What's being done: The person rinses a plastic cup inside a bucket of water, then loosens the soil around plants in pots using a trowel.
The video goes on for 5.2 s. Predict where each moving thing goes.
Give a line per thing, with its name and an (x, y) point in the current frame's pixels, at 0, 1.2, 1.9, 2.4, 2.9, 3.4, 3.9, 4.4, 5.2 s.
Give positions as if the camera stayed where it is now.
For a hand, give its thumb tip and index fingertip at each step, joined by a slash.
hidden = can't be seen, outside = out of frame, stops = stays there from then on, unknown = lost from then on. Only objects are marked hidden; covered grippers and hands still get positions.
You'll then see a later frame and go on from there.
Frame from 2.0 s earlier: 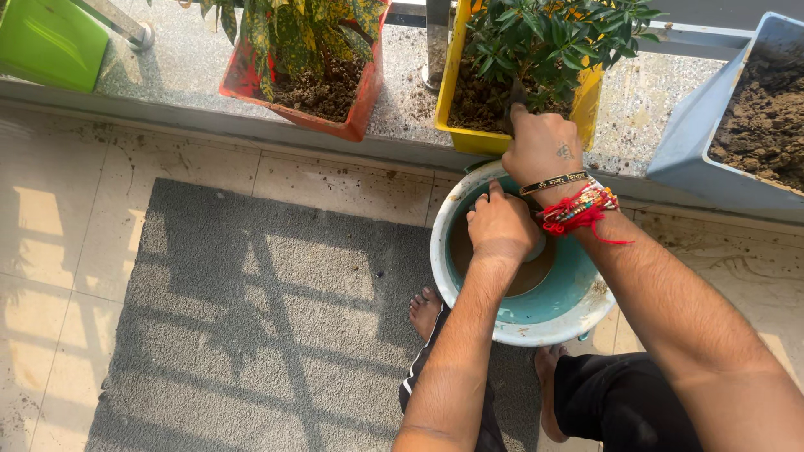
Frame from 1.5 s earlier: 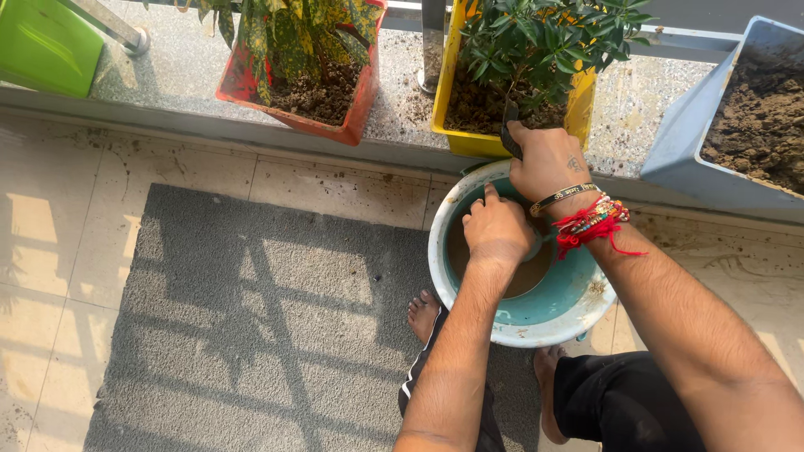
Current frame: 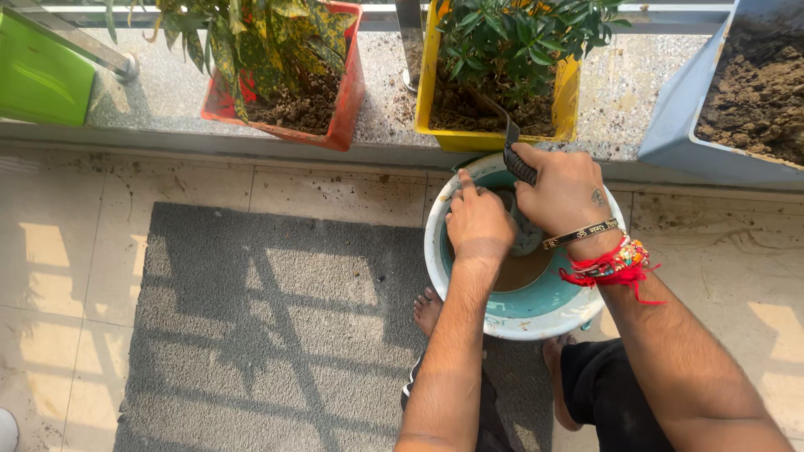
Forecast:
metal trowel with black handle: (509, 129) (633, 161) outside (797, 184) (724, 151) (791, 161) outside outside (746, 164)
patterned plastic cup: (524, 231) (507, 227) stops
left hand: (506, 220)/(486, 203) (585, 195)/(585, 164) (660, 193)/(656, 136) (654, 186)/(629, 129) (654, 199)/(643, 127) (660, 212)/(651, 139) (656, 212)/(639, 136) (653, 209)/(638, 134) (652, 202)/(642, 132)
right hand: (522, 186)/(513, 152) (619, 224)/(615, 210) outside (801, 216)/outside (713, 176)/(728, 162) (774, 208)/(802, 185) outside outside outside

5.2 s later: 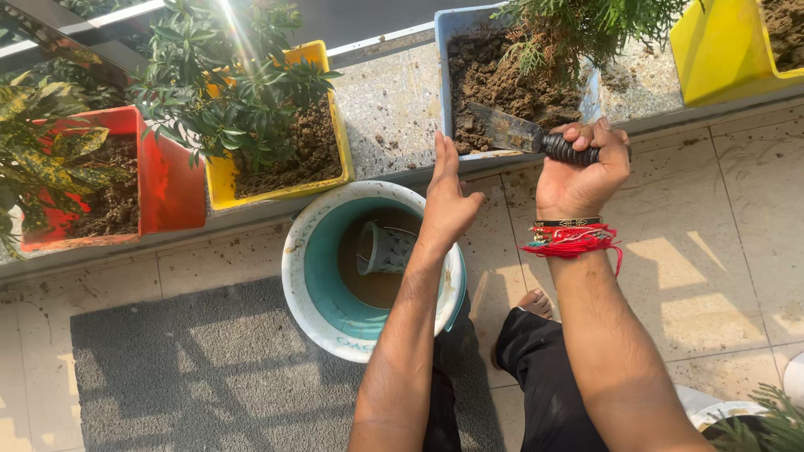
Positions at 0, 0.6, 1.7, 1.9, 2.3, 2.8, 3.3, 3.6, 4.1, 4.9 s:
metal trowel with black handle: (530, 137) (548, 118) (564, 142) (571, 148) (522, 155) (567, 149) (599, 140) (589, 136) (577, 146) (544, 154)
left hand: (476, 193)/(445, 133) (478, 198)/(451, 139) (459, 200)/(479, 137) (456, 203)/(490, 142) (473, 196)/(497, 146) (464, 200)/(495, 147) (458, 200)/(493, 146) (458, 201)/(493, 145) (456, 201)/(491, 149) (463, 207)/(465, 151)
right hand: (606, 127)/(606, 140) (591, 158)/(596, 170) (613, 176)/(615, 192) (608, 196)/(613, 210) (490, 200)/(510, 202) (572, 183)/(578, 198) (668, 165)/(663, 178) (632, 166)/(630, 181) (576, 166)/(582, 175) (535, 180)/(531, 167)

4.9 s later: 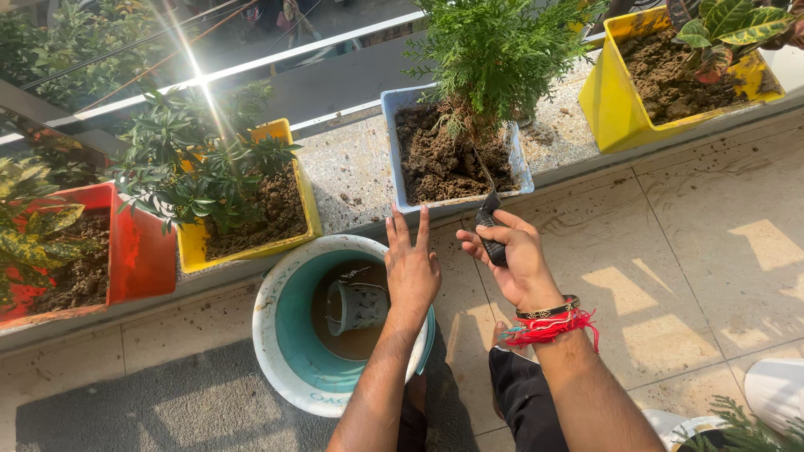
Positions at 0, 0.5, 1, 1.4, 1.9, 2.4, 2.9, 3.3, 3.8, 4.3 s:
metal trowel with black handle: (490, 203) (481, 204) (476, 203) (488, 206) (501, 209) (506, 191) (522, 203) (504, 206) (521, 211) (494, 213)
left hand: (430, 256)/(424, 207) (444, 249)/(413, 207) (461, 255)/(415, 208) (454, 248)/(417, 207) (457, 249)/(416, 205) (457, 247)/(415, 204) (456, 248)/(417, 205) (455, 248)/(416, 207) (451, 249)/(414, 211) (437, 245)/(422, 214)
right hand: (485, 226)/(482, 215) (474, 223)/(457, 225) (473, 222)/(452, 225) (482, 226)/(471, 233) (487, 245)/(487, 253) (517, 235)/(532, 213) (532, 247)/(554, 224) (520, 252)/(533, 228) (535, 255)/(547, 230) (497, 267)/(518, 231)

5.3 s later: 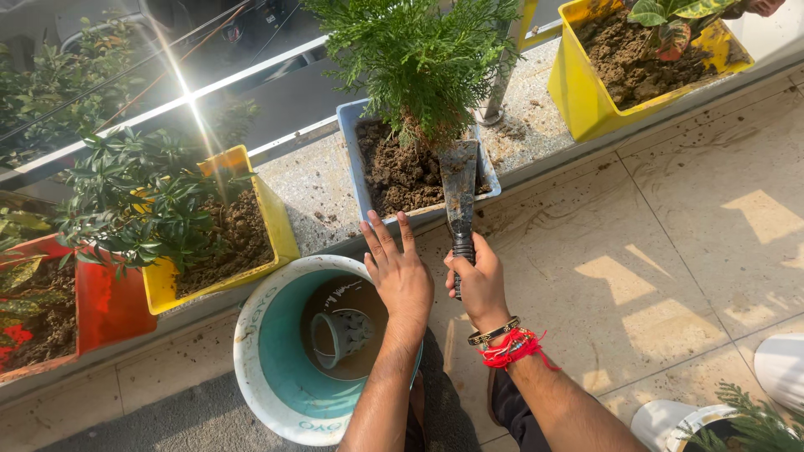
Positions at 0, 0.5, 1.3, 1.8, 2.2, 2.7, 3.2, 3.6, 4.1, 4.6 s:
metal trowel with black handle: (460, 207) (481, 202) (481, 181) (488, 149) (487, 138) (516, 163) (477, 164) (480, 149) (490, 166) (488, 184)
left hand: (410, 260)/(399, 213) (407, 259)/(398, 212) (404, 268)/(406, 217) (411, 264)/(409, 213) stops
right hand: (449, 255)/(451, 251) (479, 256)/(493, 221) (467, 206)/(488, 178) (505, 169)/(499, 150) (509, 146)/(501, 136) (546, 207)/(545, 166) (463, 187)/(481, 171) (476, 175)/(488, 153) (490, 196)/(501, 171) (493, 242)/(502, 202)

